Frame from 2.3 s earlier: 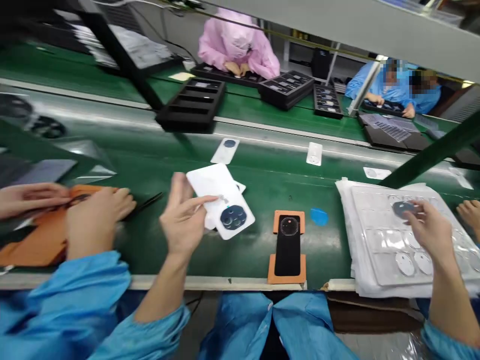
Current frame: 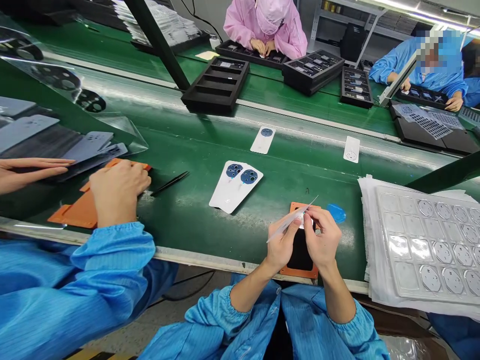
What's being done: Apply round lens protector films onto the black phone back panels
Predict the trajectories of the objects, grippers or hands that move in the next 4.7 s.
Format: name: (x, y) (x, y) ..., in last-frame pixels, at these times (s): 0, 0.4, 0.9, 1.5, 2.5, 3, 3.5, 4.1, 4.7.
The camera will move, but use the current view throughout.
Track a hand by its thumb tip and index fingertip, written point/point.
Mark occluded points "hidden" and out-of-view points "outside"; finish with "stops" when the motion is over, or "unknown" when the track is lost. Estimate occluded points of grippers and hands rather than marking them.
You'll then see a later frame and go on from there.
white phone back panel: (291, 220) (305, 215) (307, 216) (280, 199) (306, 234) (303, 238) (305, 238) (341, 230) (347, 162)
round lens protector: (301, 220) (301, 220) (301, 220) (301, 220) hidden hidden hidden hidden (330, 165)
left hand: (300, 220)/(304, 211) (307, 227)/(310, 209) (306, 230)/(310, 210) (280, 206)/(287, 199) (293, 231)/(303, 226) (292, 236)/(303, 227) (289, 242)/(305, 227) (334, 240)/(338, 239) (316, 171)/(312, 168)
right hand: (310, 216)/(304, 214) (311, 214)/(306, 211) (313, 215)/(308, 215) (354, 214)/(351, 215) (320, 239)/(310, 229) (317, 245)/(306, 227) (316, 243)/(306, 227) (342, 227)/(333, 230) (326, 170)/(332, 167)

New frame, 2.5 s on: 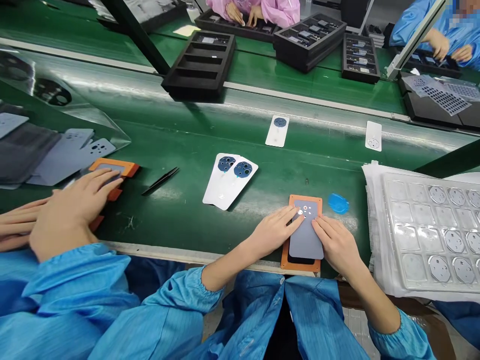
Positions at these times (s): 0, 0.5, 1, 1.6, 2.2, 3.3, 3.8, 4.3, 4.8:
white phone back panel: (306, 230) (302, 232) (306, 234) (345, 233) (356, 149) (358, 137) stops
white phone back panel: (277, 130) (277, 130) (277, 130) (277, 130) (277, 130) (288, 124) (261, 200) (253, 203) (285, 216)
round lens protector: hidden hidden hidden hidden (333, 153) (355, 145) stops
round lens protector: hidden hidden hidden hidden hidden (438, 194) (306, 210) (302, 214) (303, 217)
round blue backing film: hidden hidden hidden hidden hidden (302, 131) (277, 204) (277, 213) (301, 209)
left hand: (292, 226)/(303, 220) (291, 231)/(303, 221) (289, 237)/(305, 221) (335, 238)/(340, 237) (314, 160)/(310, 157) (274, 124)/(273, 125) (265, 188)/(264, 185) (275, 203)/(269, 198) (295, 214)/(302, 208)
right hand: (321, 233)/(310, 223) (318, 239)/(306, 220) (317, 237)/(306, 221) (345, 220)/(334, 224) (326, 159)/(333, 155) (439, 198)/(446, 188) (322, 221)/(311, 213) (306, 225)/(299, 218) (305, 214)/(301, 214)

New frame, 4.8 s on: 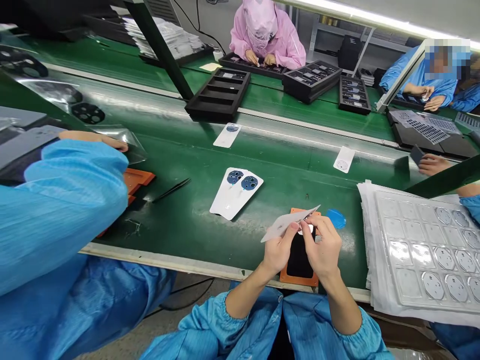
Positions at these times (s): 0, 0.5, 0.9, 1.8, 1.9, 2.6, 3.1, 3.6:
white phone back panel: (290, 223) (304, 222) (280, 207) (306, 241) (306, 242) (303, 245) (320, 237) (340, 227)
round lens protector: (305, 228) (305, 228) (305, 228) hidden hidden hidden hidden (325, 223)
round blue backing film: (302, 220) (320, 218) (331, 216) hidden hidden hidden hidden hidden
left hand: (298, 223)/(304, 219) (304, 230)/(312, 218) (282, 207)/(283, 200) (294, 239)/(304, 232) (294, 238)/(302, 231) (294, 243)/(301, 232) (302, 229)/(307, 211) (319, 225)/(316, 216)
right hand: (306, 224)/(303, 224) (312, 222)/(307, 224) (334, 218)/(333, 221) (320, 244)/(310, 236) (319, 243)/(309, 236) (316, 252)/(308, 233) (328, 240)/(320, 231) (339, 233)/(337, 228)

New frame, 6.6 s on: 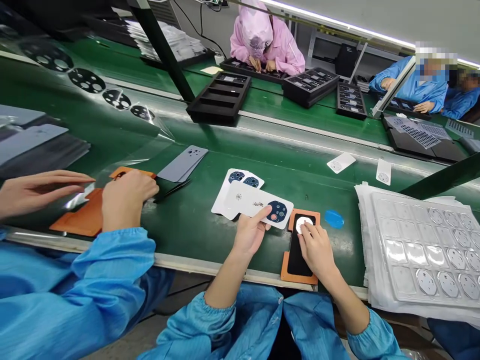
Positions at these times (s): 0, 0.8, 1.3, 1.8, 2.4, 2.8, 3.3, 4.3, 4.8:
white phone back panel: (259, 204) (293, 222) (303, 225) (286, 202) (308, 238) (305, 242) (304, 242) (340, 223) (348, 167)
round lens protector: (304, 225) (305, 225) (305, 225) (305, 225) hidden hidden hidden (325, 222) (339, 167)
round blue backing film: (277, 211) hidden hidden (335, 219) hidden hidden hidden hidden hidden
left hand: (273, 207)/(268, 201) (299, 222)/(304, 215) (309, 231)/(313, 217) (288, 207)/(289, 202) (297, 239)/(308, 233) (295, 238)/(301, 228) (291, 244)/(301, 233) (319, 220)/(317, 205) (250, 205)/(233, 193)
right hand: (302, 234)/(299, 227) (310, 220)/(304, 219) (312, 221)/(306, 220) (350, 219)/(349, 224) (319, 242)/(308, 233) (317, 242)/(306, 229) (315, 251)/(306, 233) (339, 227)/(339, 225) (323, 227)/(319, 222)

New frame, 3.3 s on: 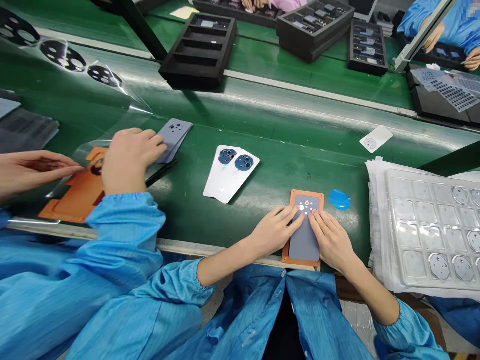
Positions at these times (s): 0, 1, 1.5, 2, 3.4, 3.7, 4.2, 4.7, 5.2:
white phone back panel: (305, 229) (348, 209) (372, 141) stops
white phone back panel: (237, 177) (237, 177) (237, 177) (255, 167) (261, 192) (266, 193) (275, 197) (292, 216) (293, 191)
round lens protector: hidden (330, 207) (358, 141) stops
round lens protector: hidden hidden hidden (448, 267) (304, 211) stops
round blue backing film: hidden hidden hidden hidden (279, 201) (283, 211) (296, 211) (311, 202) (323, 196)
left hand: (292, 228)/(302, 217) (322, 203)/(321, 186) (244, 187)/(225, 174) (254, 170)/(261, 162) (278, 198)/(276, 190) (281, 195)/(282, 193) (291, 198)/(293, 200) (301, 216)/(312, 203) (291, 194)/(295, 189)
right hand: (318, 235)/(308, 216) (345, 211)/(345, 208) (327, 216)/(322, 208) (436, 268)/(438, 257) (321, 218)/(313, 212) (317, 230)/(308, 225) (303, 219)/(297, 212) (313, 211)/(309, 208) (334, 200)/(331, 202)

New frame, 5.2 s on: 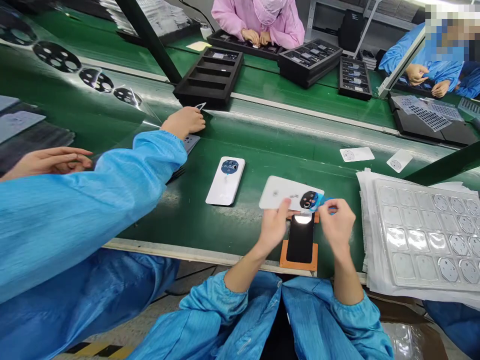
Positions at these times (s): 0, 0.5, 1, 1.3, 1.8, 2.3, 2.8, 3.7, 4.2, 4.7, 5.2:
white phone back panel: (292, 195) (303, 226) (306, 230) (303, 232) (302, 233) (344, 213) (343, 219) (339, 217) (334, 217) (357, 226) (341, 192)
round lens protector: (302, 217) hidden hidden hidden hidden (324, 209) (326, 215) (323, 213) (319, 215) (335, 222) (316, 199)
left hand: (290, 199)/(293, 196) (294, 228)/(307, 219) (292, 225)/(305, 219) (292, 224)/(301, 218) (290, 234)/(300, 224) (310, 206)/(310, 185) (319, 216)/(315, 206) (318, 214)/(316, 205) (318, 211)/(316, 206) (332, 220)/(331, 219) (308, 197)/(304, 191)
right hand: (328, 206)/(325, 208) (321, 228)/(312, 215) (318, 228)/(306, 218) (316, 229)/(305, 219) (316, 241)/(305, 221) (339, 220)/(339, 212) (339, 222)/(342, 214) (338, 221)/(340, 215) (334, 221)/(335, 215) (346, 229)/(346, 223) (320, 202)/(326, 196)

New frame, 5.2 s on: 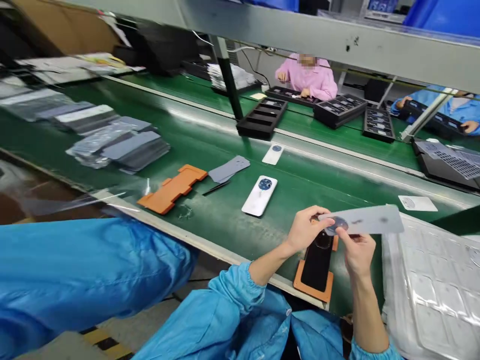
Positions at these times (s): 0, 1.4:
white phone back panel: (360, 221) (378, 189)
white phone back panel: (259, 195) (293, 203)
round lens protector: (336, 224) (369, 188)
left hand: (330, 220)/(327, 214) (296, 210)/(289, 194)
right hand: (340, 227)/(346, 223) outside

